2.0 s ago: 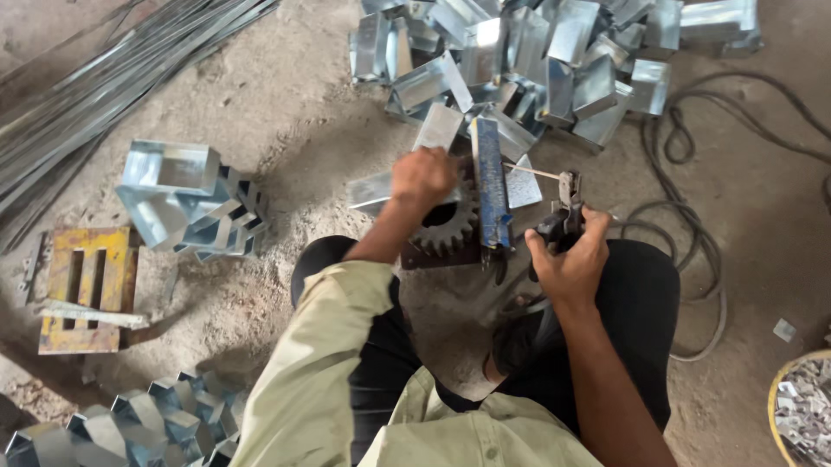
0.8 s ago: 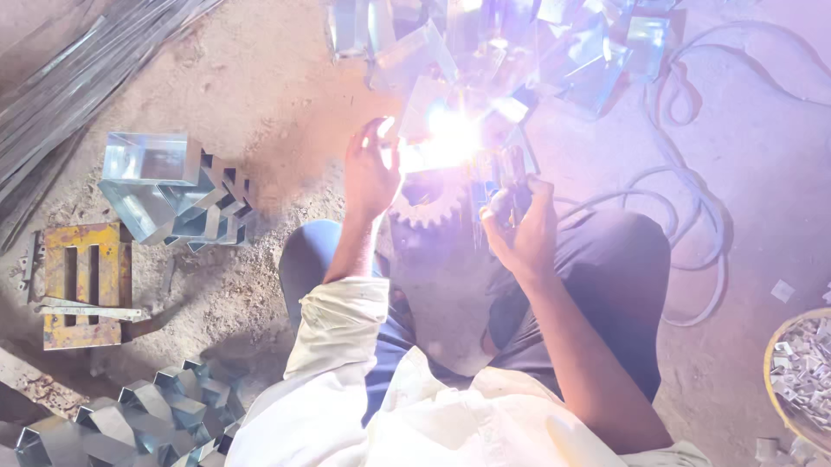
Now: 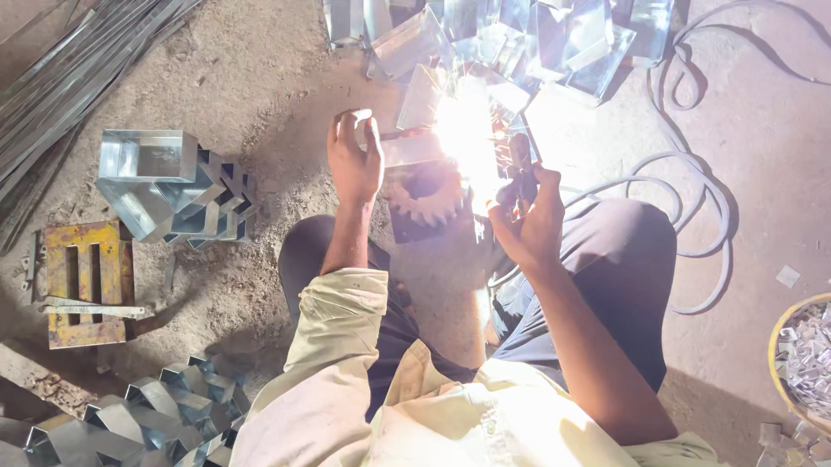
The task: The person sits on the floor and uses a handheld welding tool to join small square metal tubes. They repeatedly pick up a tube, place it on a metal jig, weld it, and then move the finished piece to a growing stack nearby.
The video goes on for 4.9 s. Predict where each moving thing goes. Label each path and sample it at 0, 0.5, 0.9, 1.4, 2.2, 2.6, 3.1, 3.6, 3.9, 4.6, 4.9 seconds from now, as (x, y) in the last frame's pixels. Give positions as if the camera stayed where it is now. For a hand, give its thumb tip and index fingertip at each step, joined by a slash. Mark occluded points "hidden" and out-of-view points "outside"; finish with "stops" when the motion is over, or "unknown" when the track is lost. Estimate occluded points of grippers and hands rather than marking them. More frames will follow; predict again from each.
galvanized sheet metal box: (415, 150) (417, 152) (419, 152) (408, 128) (407, 133) (407, 131) (409, 133) (414, 151) (412, 149) (417, 151) (418, 152)
left hand: (369, 122)/(366, 115) (354, 117)/(346, 104) (427, 177)/(414, 128) (406, 131)/(392, 121) (411, 133)/(405, 136) (412, 134)/(397, 136) (408, 134)/(406, 135) (428, 173)/(423, 158) (409, 150)/(421, 138) (411, 144)/(424, 132) (412, 143)/(423, 133)
right hand: (492, 200)/(525, 171) (503, 194)/(548, 169) (502, 195)/(546, 174) (495, 200)/(536, 174) (488, 200)/(524, 171) (490, 198)/(522, 166) (489, 198)/(531, 172) (498, 195)/(542, 171) (495, 198)/(538, 174) stops

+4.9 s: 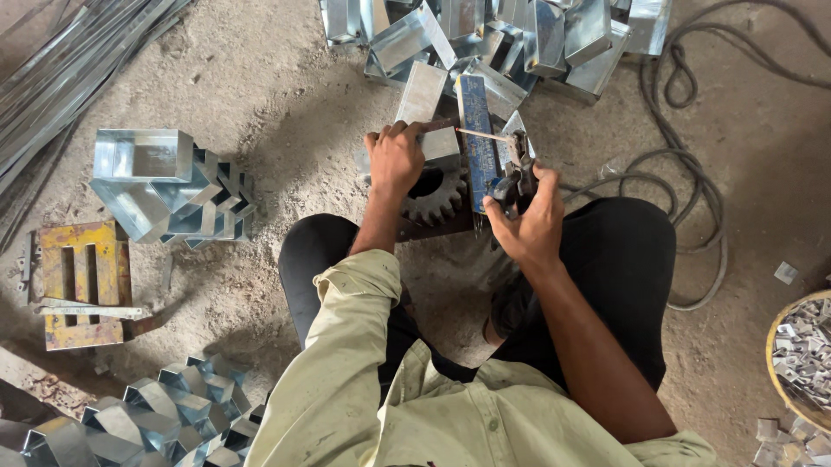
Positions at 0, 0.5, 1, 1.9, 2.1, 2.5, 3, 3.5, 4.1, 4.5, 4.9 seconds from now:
welding electrode holder: (518, 178) (519, 179) (515, 176) (529, 175) (535, 172) (526, 172) (514, 176) (517, 176) (524, 179) (534, 179) (524, 192)
galvanized sheet metal box: (415, 148) (417, 149) (418, 146) (419, 148) (427, 139) (396, 122) (410, 126) (410, 126) (404, 137) (400, 144) (388, 72)
left hand: (409, 139)/(420, 128) (378, 117)/(387, 108) (376, 115)/(384, 106) (369, 110)/(371, 94) (442, 139)/(417, 96) (412, 125)/(388, 119) (404, 128)/(399, 125) (408, 131)/(406, 133) (410, 131)/(407, 131) (393, 142)/(381, 135) (375, 50)/(362, 42)
right hand: (487, 198)/(531, 170) (490, 197)/(532, 172) (485, 197)/(530, 167) (497, 190)/(542, 166) (501, 188)/(544, 165) (493, 189)/(536, 164) (483, 197)/(527, 167) (489, 197)/(524, 163) (499, 195)/(532, 165) (500, 195)/(546, 169) (495, 202)/(539, 182)

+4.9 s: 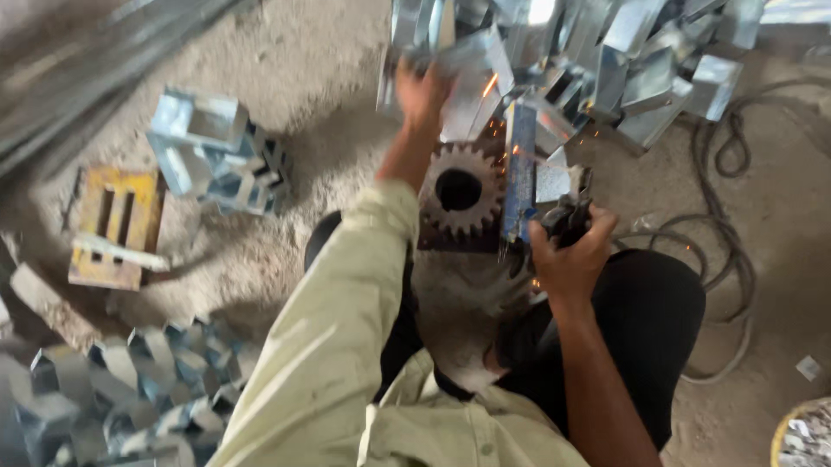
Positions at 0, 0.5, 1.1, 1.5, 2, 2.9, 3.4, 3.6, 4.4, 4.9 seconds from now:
welding electrode holder: (569, 215) (572, 230) (555, 247) (574, 247) (590, 231) (585, 212) (583, 210) (580, 208) (589, 206) (587, 204)
galvanized sheet metal box: (441, 80) outside outside outside outside outside outside outside hidden hidden
galvanized sheet metal box: (199, 121) (199, 121) (238, 133) (263, 141) (453, 183) (492, 160) (491, 155) (493, 154) (492, 153) (505, 151)
left hand: (439, 56)/(428, 47) (277, 126)/(261, 88) (215, 120)/(205, 94) (266, 128)/(268, 126) (494, 167)/(502, 156) (474, 175)/(480, 140) (470, 176)/(474, 133) (462, 171)/(471, 135) (459, 175)/(466, 132) (446, 159)/(454, 110)
right hand: (537, 221)/(587, 208) (540, 236)/(597, 216) (524, 243)/(569, 221) (542, 257)/(595, 234) (554, 237)/(608, 218) (549, 223)/(602, 201) (548, 223)/(603, 198) (548, 222)/(602, 198) (556, 215)/(603, 195) (557, 218)/(595, 198)

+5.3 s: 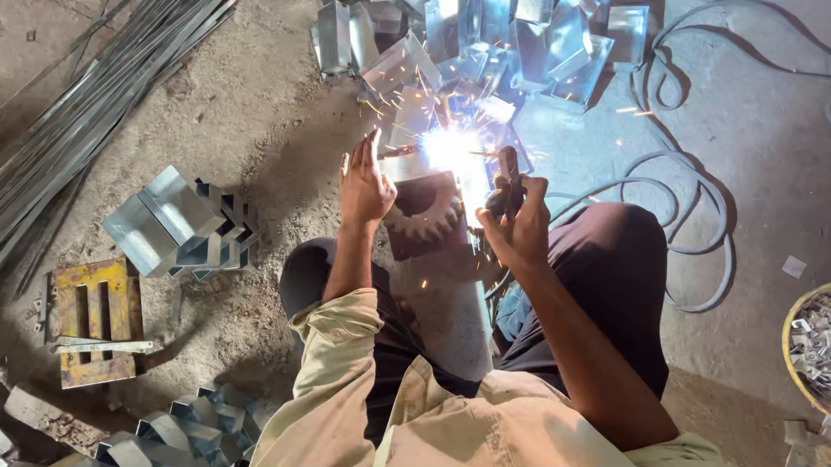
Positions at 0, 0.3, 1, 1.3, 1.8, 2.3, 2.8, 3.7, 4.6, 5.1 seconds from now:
galvanized sheet metal box: (409, 166) (413, 164) (391, 148) (398, 150) (401, 152) (399, 151) (399, 152) (404, 173) (412, 166) (413, 168)
left hand: (378, 173)/(373, 128) (376, 167)/(359, 120) (392, 149)/(386, 146) (394, 150)/(396, 153) (395, 153)/(401, 158) (398, 154)/(402, 159) (396, 153)/(398, 153) (402, 159)/(411, 152) (400, 165)/(404, 144) (366, 143)/(364, 123)
right hand: (484, 208)/(515, 187) (492, 201)/(531, 179) (489, 204)/(527, 181) (471, 216)/(513, 185) (471, 217)/(510, 185) (475, 216)/(507, 184) (480, 210)/(518, 183) stops

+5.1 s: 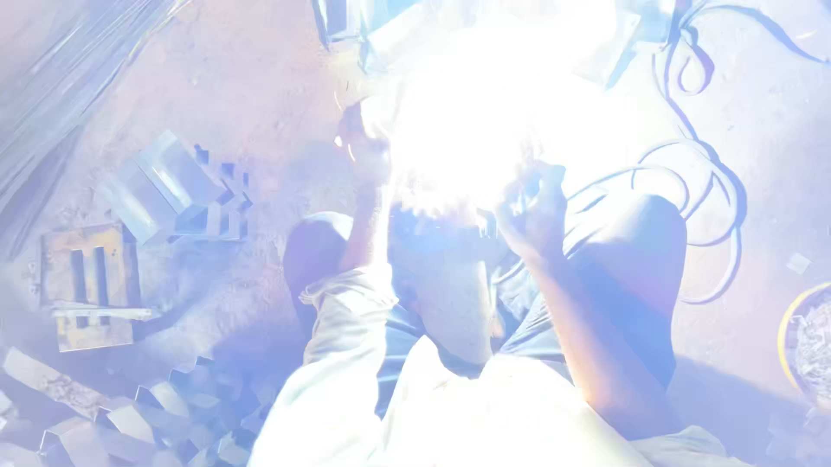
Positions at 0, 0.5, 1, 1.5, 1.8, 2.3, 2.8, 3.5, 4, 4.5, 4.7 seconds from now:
welding electrode holder: (523, 184) (526, 174) (522, 178) (523, 176) (521, 175) (534, 174) (534, 175) (514, 183) (510, 182) stops
galvanized sheet metal box: (421, 148) (423, 151) (424, 151) (423, 150) (422, 149) (428, 149) (396, 97) (416, 128) stops
left hand: (372, 120)/(370, 98) (431, 145)/(416, 114) (391, 114)/(390, 103) (391, 114)/(391, 107) (388, 115)/(386, 104) (399, 111)/(387, 94) (401, 136)/(413, 110) (408, 129)/(400, 128) (405, 129)/(403, 138) (399, 130)/(398, 136) (388, 136)/(391, 132)
right hand: (500, 196)/(528, 166) (496, 194)/(539, 164) (493, 197)/(537, 168) (498, 198)/(532, 168) (499, 197)/(532, 166) (501, 190)/(545, 165) (502, 191)/(545, 165) (483, 202)/(528, 174) (480, 203)/(523, 173) stops

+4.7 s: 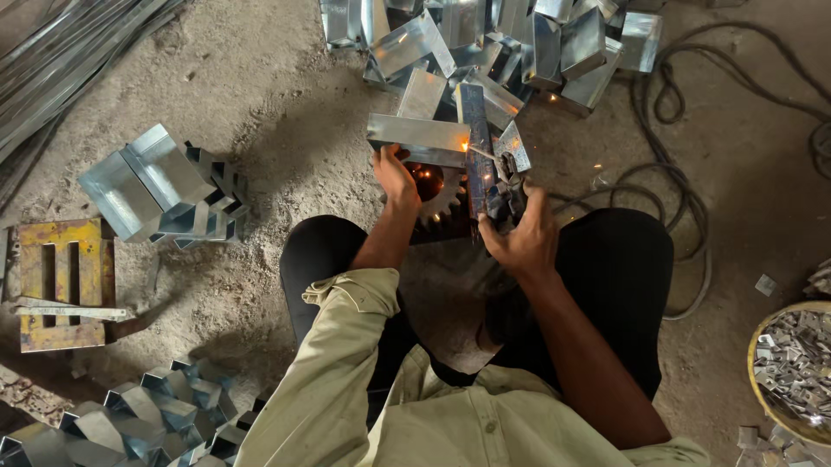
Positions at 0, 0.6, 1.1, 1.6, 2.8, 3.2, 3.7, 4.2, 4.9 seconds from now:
welding electrode holder: (509, 196) (511, 196) (550, 186) (585, 186) (594, 222) (583, 179) (547, 166) (546, 173) (503, 183)
galvanized sheet metal box: (169, 166) (169, 166) (169, 166) (169, 166) (169, 166) (169, 166) (175, 199) (347, 117) (415, 149)
left hand: (392, 145)/(395, 142) (383, 152)/(389, 148) (386, 147)/(396, 146) (408, 134)/(405, 127) (403, 86)/(397, 42) (226, 172)/(176, 153) (216, 214)/(211, 212) (336, 122)/(334, 106) (405, 169)/(407, 125)
right hand: (482, 215)/(523, 186) (488, 215)/(520, 187) (521, 196)/(562, 179) (571, 189)/(594, 166) (600, 196)/(610, 179) (643, 174)/(582, 156) (567, 154)/(539, 156) (513, 200)/(551, 164) (476, 211)/(524, 159)

